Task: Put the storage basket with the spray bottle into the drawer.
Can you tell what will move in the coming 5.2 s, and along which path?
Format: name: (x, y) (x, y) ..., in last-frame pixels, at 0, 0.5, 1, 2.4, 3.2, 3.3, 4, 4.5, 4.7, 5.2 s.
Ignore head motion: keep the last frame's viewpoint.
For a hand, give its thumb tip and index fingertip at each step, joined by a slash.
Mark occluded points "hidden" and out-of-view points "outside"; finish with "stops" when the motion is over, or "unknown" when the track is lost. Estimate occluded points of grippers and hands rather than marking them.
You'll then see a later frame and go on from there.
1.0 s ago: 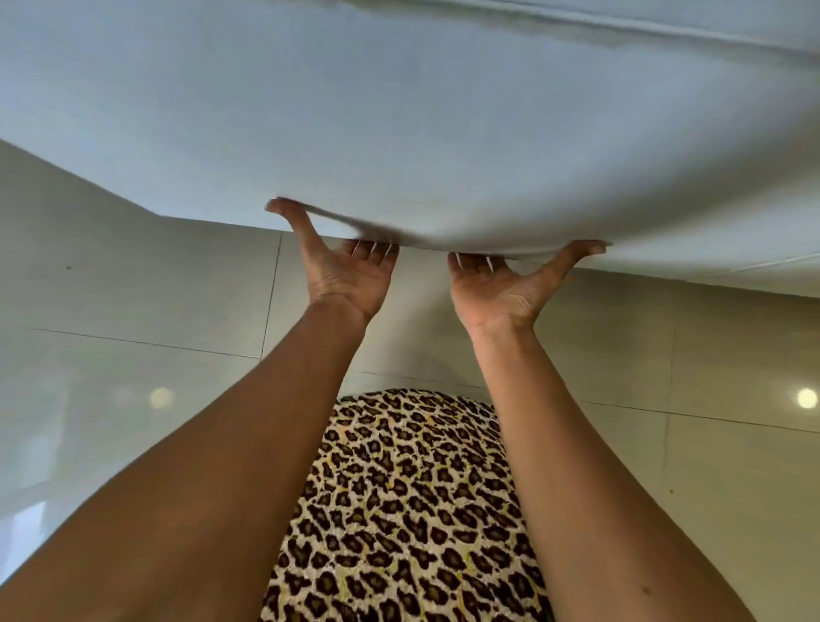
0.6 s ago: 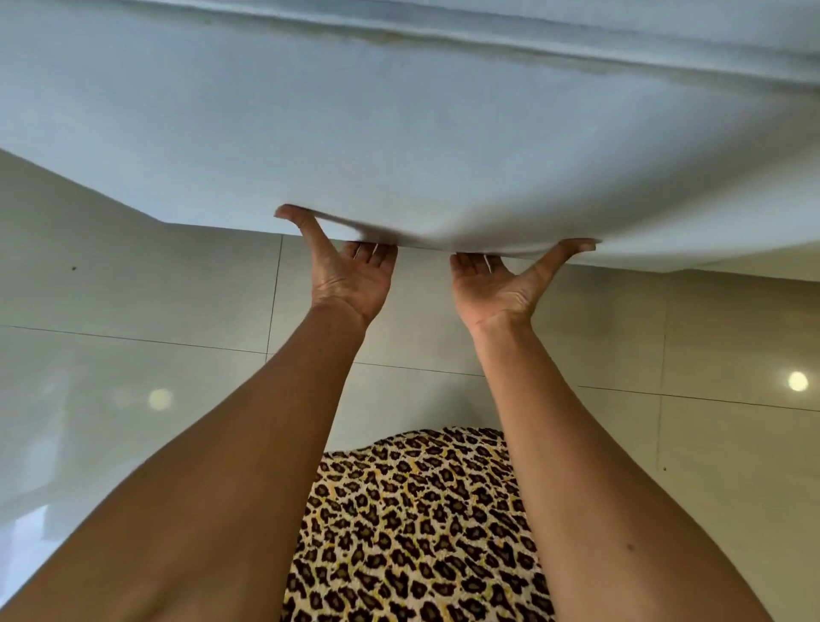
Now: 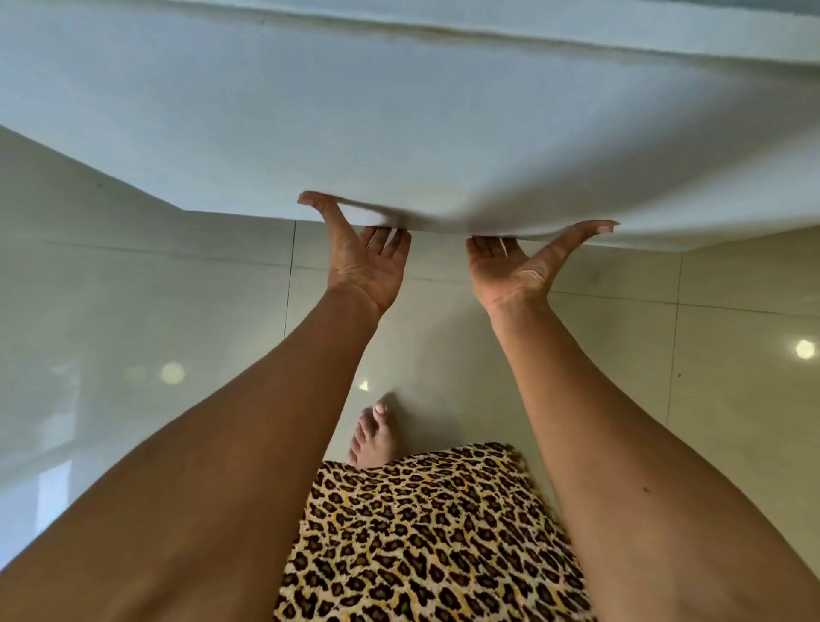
white drawer: (429, 135) (445, 165) (484, 273) stops
left hand: (314, 184)/(385, 224) (310, 224)/(377, 259) (479, 316)/(305, 148) outside outside/(36, 199) unknown
right hand: (608, 210)/(506, 206) (600, 257)/(496, 257) (519, 381)/(613, 292) outside/(591, 582) unknown

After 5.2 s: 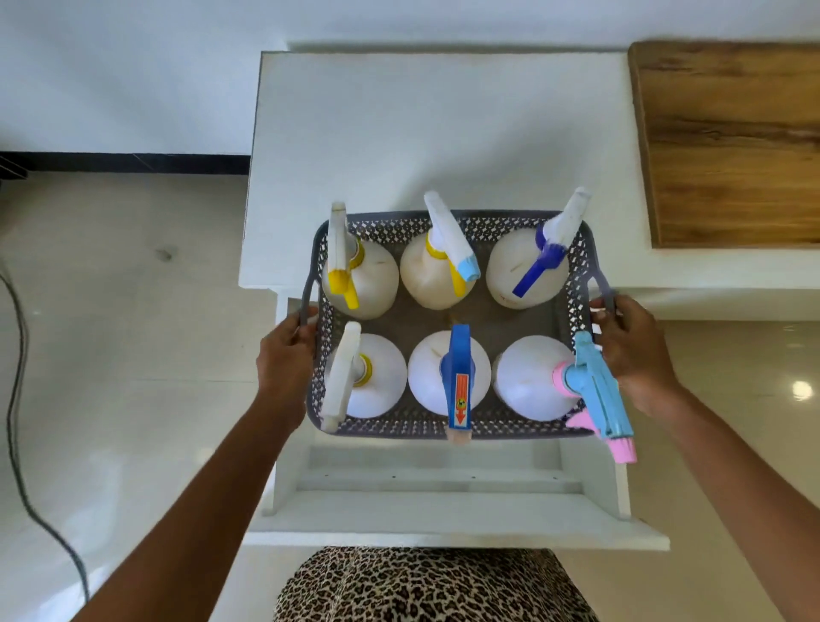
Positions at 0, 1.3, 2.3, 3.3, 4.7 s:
white drawer: (451, 455) (451, 455) (443, 409) (443, 358) (435, 301)
gray basket with spray bottles: (452, 326) (441, 387) (441, 416) (441, 416) hidden
left hand: (313, 330)/(322, 315) (348, 401)/(354, 386) (416, 573)/(393, 522) (411, 481)/(397, 420) (383, 339)/(399, 288)
right hand: (597, 312)/(582, 319) (528, 389)/(526, 386) (459, 577)/(483, 524) (447, 498)/(477, 428) (449, 334)/(475, 287)

